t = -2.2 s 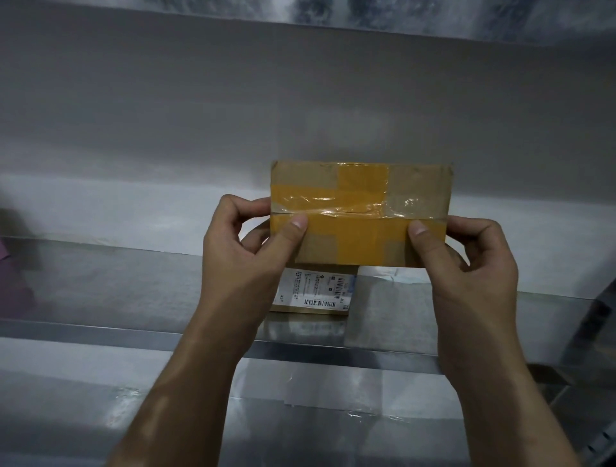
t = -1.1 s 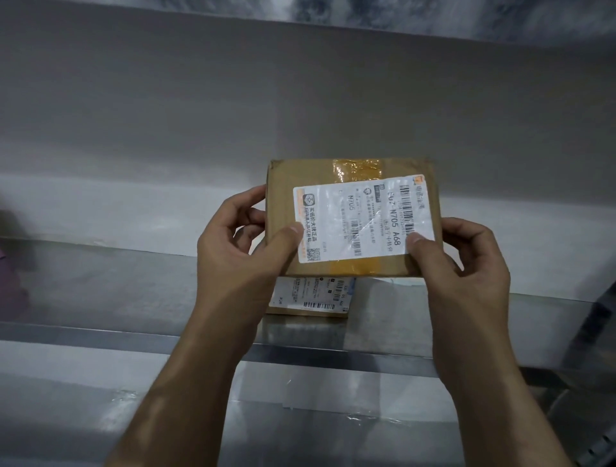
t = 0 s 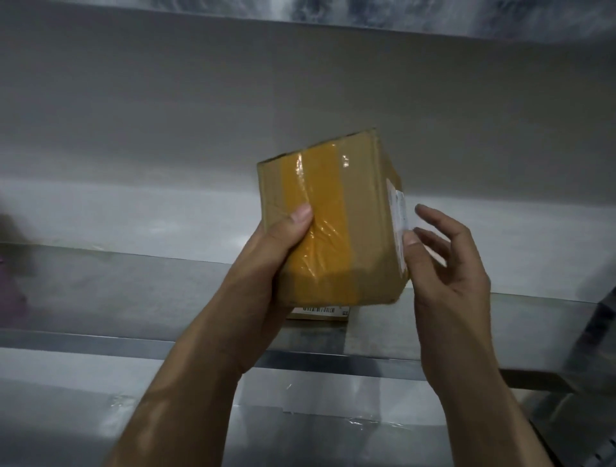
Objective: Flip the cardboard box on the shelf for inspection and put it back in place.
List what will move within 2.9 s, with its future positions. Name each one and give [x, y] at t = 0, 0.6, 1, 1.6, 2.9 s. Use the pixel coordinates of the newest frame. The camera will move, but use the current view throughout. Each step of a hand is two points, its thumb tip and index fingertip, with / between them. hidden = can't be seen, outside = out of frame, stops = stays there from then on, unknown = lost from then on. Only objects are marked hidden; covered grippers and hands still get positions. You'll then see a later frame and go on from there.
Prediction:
cardboard box with orange tape: [334, 221] [378, 222] [379, 222] [380, 193] [371, 224]
left hand: [306, 218]/[316, 200] [312, 200]/[317, 168] [308, 205]/[317, 172] [297, 225]/[306, 152] [332, 308]/[289, 168]
right hand: [407, 238]/[413, 210] [418, 234]/[399, 242] [416, 237]/[393, 244] [470, 210]/[411, 197] [360, 334]/[422, 173]

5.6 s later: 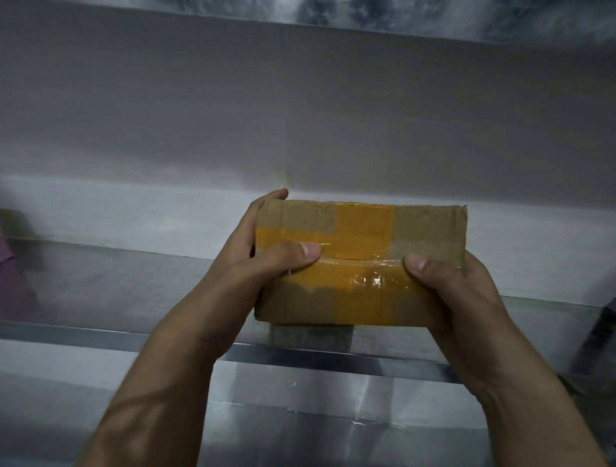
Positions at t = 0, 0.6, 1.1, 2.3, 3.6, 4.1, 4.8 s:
cardboard box with orange tape: [360, 263] [350, 239] [359, 255] [370, 243] [364, 229] [374, 229] [363, 229]
left hand: [305, 249]/[294, 181] [277, 192]/[298, 190] [319, 247]/[270, 159] [341, 276]/[282, 149] [354, 256]/[313, 166] [359, 240]/[320, 169] [350, 278]/[310, 178]
right hand: [435, 295]/[405, 226] [373, 285]/[399, 213] [390, 263]/[411, 218] [401, 238]/[406, 219] [379, 261]/[389, 215] [391, 251]/[402, 213] [424, 232]/[410, 211]

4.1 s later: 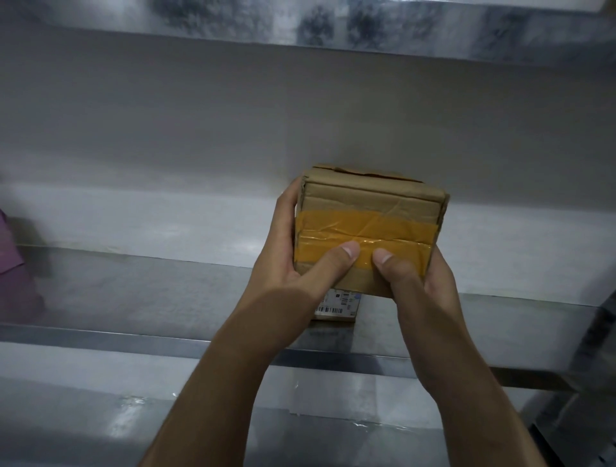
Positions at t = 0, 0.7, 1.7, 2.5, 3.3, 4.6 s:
cardboard box with orange tape: [369, 232] [359, 232] [357, 238] [351, 261] [316, 237] [555, 291]
left hand: [354, 242]/[318, 176] [347, 278]/[309, 185] [334, 246]/[316, 178] [273, 209]/[279, 216] [207, 202]/[256, 196] [520, 256]/[516, 263]
right hand: [385, 252]/[396, 217] [416, 234]/[404, 215] [378, 239]/[398, 202] [410, 280]/[405, 208] [394, 235]/[365, 240] [603, 279]/[606, 283]

